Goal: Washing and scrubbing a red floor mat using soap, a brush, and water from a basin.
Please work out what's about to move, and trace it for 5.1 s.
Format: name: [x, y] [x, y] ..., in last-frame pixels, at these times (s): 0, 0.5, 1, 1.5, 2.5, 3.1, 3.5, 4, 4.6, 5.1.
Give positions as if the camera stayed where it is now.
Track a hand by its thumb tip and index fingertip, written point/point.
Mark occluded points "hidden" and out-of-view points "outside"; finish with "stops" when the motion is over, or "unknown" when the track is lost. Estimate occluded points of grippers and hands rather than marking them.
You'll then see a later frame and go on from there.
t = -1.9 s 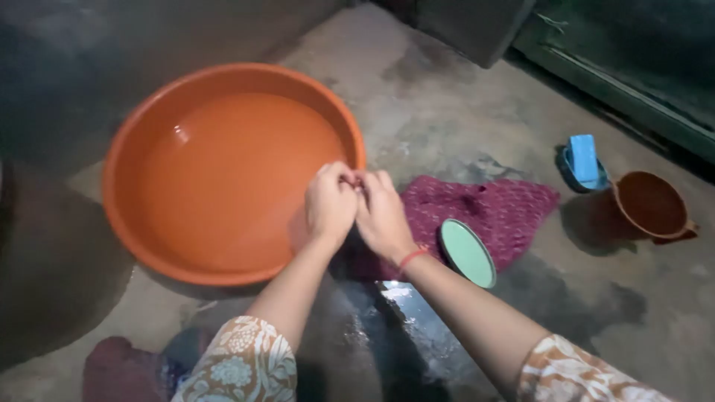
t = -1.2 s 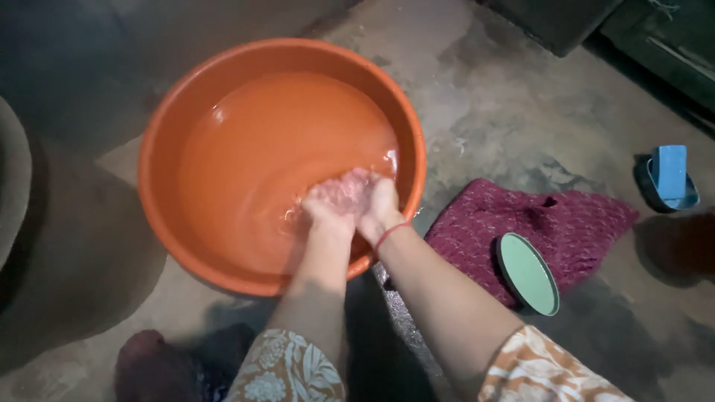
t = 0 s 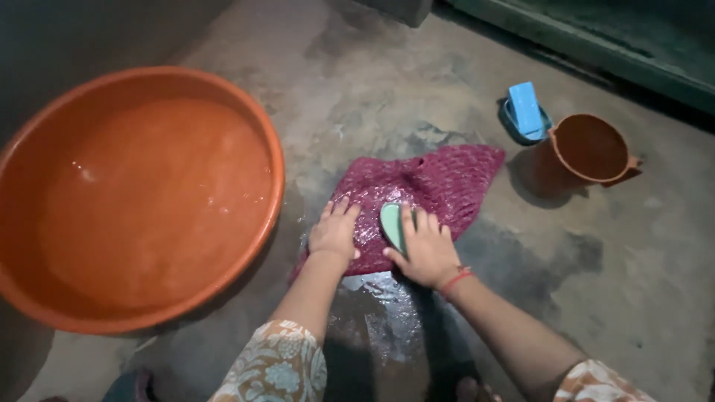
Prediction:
green oval scrub brush: [398, 229] [415, 219] [365, 240] [406, 214] [367, 241] [405, 209] [392, 225] [395, 224] [408, 226] [419, 227]
left hand: [355, 257]/[356, 207] [328, 255]/[344, 199] [332, 237]/[342, 207] [330, 240]/[343, 209] [327, 247]/[339, 209] [324, 235]/[338, 205] [340, 223]/[339, 205] [351, 202]/[335, 200] [344, 235]/[337, 209] [345, 226]/[354, 193]
right hand: [386, 252]/[408, 203] [402, 239]/[413, 200] [362, 265]/[357, 228] [400, 238]/[405, 205] [370, 267]/[359, 235] [394, 232]/[397, 200] [390, 253]/[382, 223] [396, 250]/[389, 218] [411, 252]/[402, 219] [411, 255]/[414, 213]

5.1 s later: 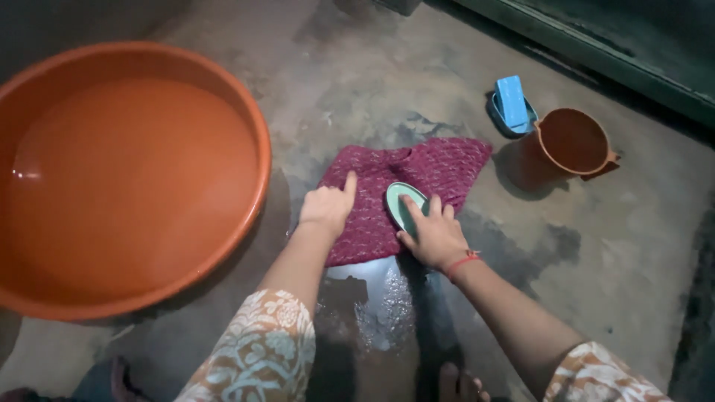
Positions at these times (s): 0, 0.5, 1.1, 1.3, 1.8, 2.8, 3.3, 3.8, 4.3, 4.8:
maroon oval floor mat: [391, 195] [384, 203] [387, 228] [386, 231] [391, 223] [392, 220] [393, 219] [399, 218] [411, 219] [397, 220]
green oval scrub brush: [409, 209] [466, 211] [429, 231] [435, 229] [411, 211] [470, 206] [480, 211] [486, 199] [503, 189] [481, 203]
left hand: [334, 208]/[343, 175] [375, 238]/[393, 198] [378, 307]/[415, 291] [369, 249]/[383, 238] [344, 215]/[310, 176] [358, 241]/[344, 195] [365, 230]/[368, 199] [324, 195]/[302, 189] [322, 197]/[302, 180] [360, 203]/[350, 184]
right hand: [400, 237]/[403, 196] [465, 201]/[463, 209] [428, 221]/[430, 229] [428, 226]/[439, 227] [402, 223]/[430, 201] [451, 218]/[486, 210] [463, 211]/[504, 197] [469, 200]/[500, 189] [479, 210]/[526, 183] [469, 222]/[503, 186]

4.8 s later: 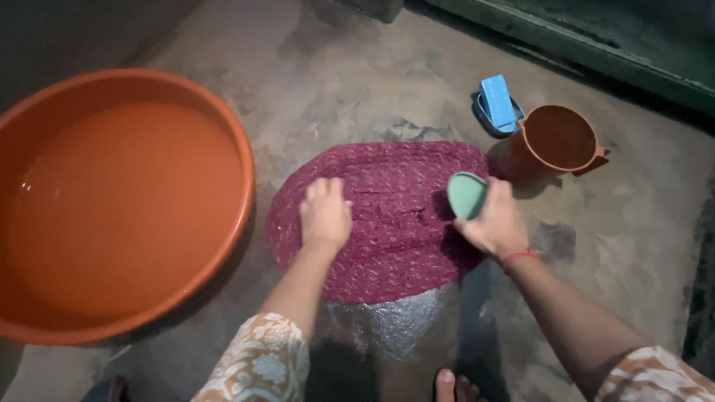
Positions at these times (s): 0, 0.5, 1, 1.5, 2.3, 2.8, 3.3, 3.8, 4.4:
maroon oval floor mat: [385, 219] [381, 216] [385, 214] [379, 217] [373, 220] [373, 224] [369, 228] [377, 226] [377, 225]
green oval scrub brush: [469, 198] [442, 215] [439, 227] [413, 218] [437, 211] [440, 197] [444, 216] [454, 203] [428, 218]
left hand: [347, 203]/[336, 185] [375, 214]/[378, 206] [375, 234]/[371, 204] [364, 245]/[355, 195] [347, 259]/[333, 194] [345, 264]/[320, 183] [336, 261]/[298, 189] [346, 266]/[308, 194] [348, 266]/[309, 194]
right hand: [458, 218]/[491, 180] [443, 172]/[443, 189] [418, 206]/[429, 194] [392, 198]/[413, 187] [425, 198]/[457, 177] [415, 207]/[462, 174] [418, 229]/[461, 192] [429, 220]/[470, 188] [398, 232]/[442, 187]

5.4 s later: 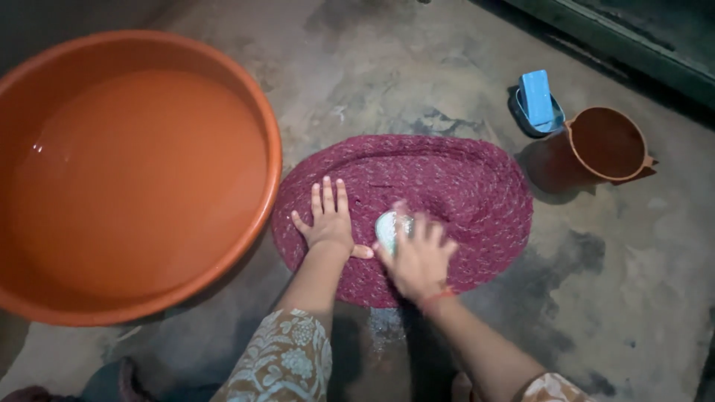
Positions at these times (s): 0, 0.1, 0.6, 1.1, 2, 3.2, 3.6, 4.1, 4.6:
green oval scrub brush: [394, 234] [413, 227] [491, 210] [471, 226] [490, 173] [452, 166] [423, 175] [462, 168] [453, 183]
left hand: [372, 258]/[338, 178] [372, 258]/[338, 178] [371, 254]/[338, 176] [371, 253]/[338, 176] [374, 260]/[336, 177] [374, 260]/[336, 177] [375, 257]/[337, 174] [374, 255]/[336, 174] [350, 243]/[340, 208]
right hand: [391, 231]/[432, 197] [389, 244]/[412, 200] [456, 219]/[495, 187] [461, 229]/[489, 195] [446, 184]/[452, 157] [441, 179]/[451, 154] [429, 201]/[410, 167] [462, 194]/[441, 158] [448, 214]/[429, 171]

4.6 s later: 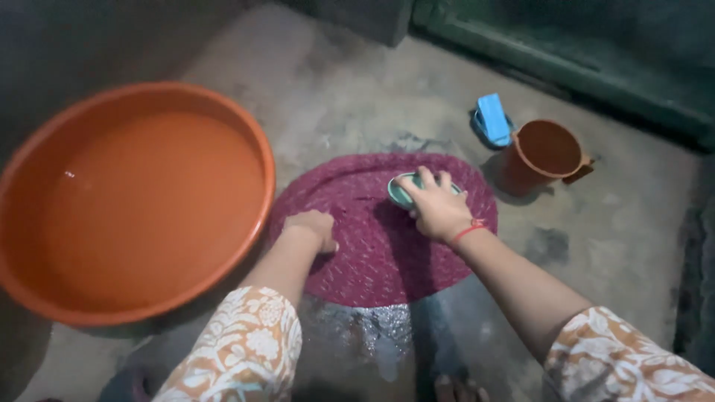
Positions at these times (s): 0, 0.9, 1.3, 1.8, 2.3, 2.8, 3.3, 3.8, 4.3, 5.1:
maroon oval floor mat: [383, 229] [383, 229] [383, 229] [383, 229] [378, 238] [381, 243] [381, 247] [382, 247] [377, 243] [378, 239]
green oval scrub brush: [418, 190] [502, 207] [486, 206] [425, 184] [405, 181] [416, 176] [396, 189] [446, 176] [438, 191] [451, 195]
left hand: [338, 251]/[328, 224] [388, 224]/[395, 208] [366, 226]/[370, 204] [360, 219]/[366, 190] [357, 220]/[361, 191] [345, 227]/[358, 200] [341, 225]/[360, 202] [341, 236]/[360, 201] [342, 232]/[357, 204] [343, 230]/[354, 212]
right hand: [417, 216]/[398, 182] [512, 243]/[466, 196] [508, 247]/[454, 198] [422, 215]/[410, 175] [398, 198]/[403, 169] [404, 204]/[398, 179] [401, 202]/[397, 180] [423, 187]/[430, 163] [423, 213]/[422, 189] [437, 212]/[469, 186]

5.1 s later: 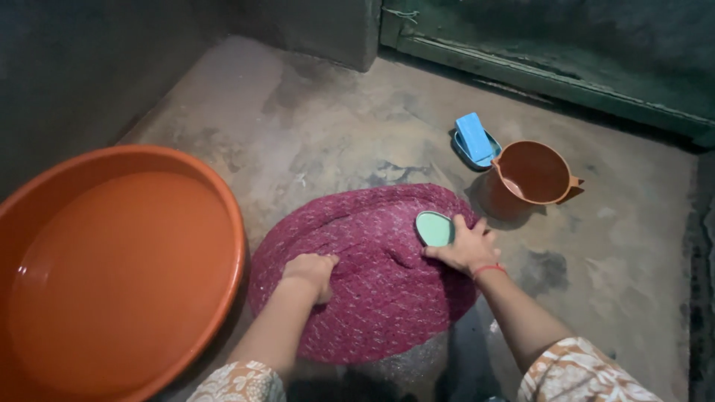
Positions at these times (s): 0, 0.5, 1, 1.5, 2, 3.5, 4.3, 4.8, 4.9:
maroon oval floor mat: [369, 272] [369, 283] [365, 286] [370, 289] stops
green oval scrub brush: [438, 231] [441, 229] [347, 239] [349, 232] [336, 239] [408, 202] [418, 200] [387, 214] [421, 212]
left hand: [323, 286]/[334, 260] [330, 291]/[336, 275] [313, 285]/[307, 232] [314, 294]/[308, 234] [315, 297]/[308, 235] [316, 296]/[308, 232] stops
right hand: [424, 253]/[457, 218] [431, 258]/[460, 228] [352, 262]/[353, 212] [346, 255]/[360, 209] [333, 262]/[343, 214] [387, 220]/[416, 187] [397, 213]/[431, 187] [376, 234]/[402, 199] [401, 229]/[432, 196]

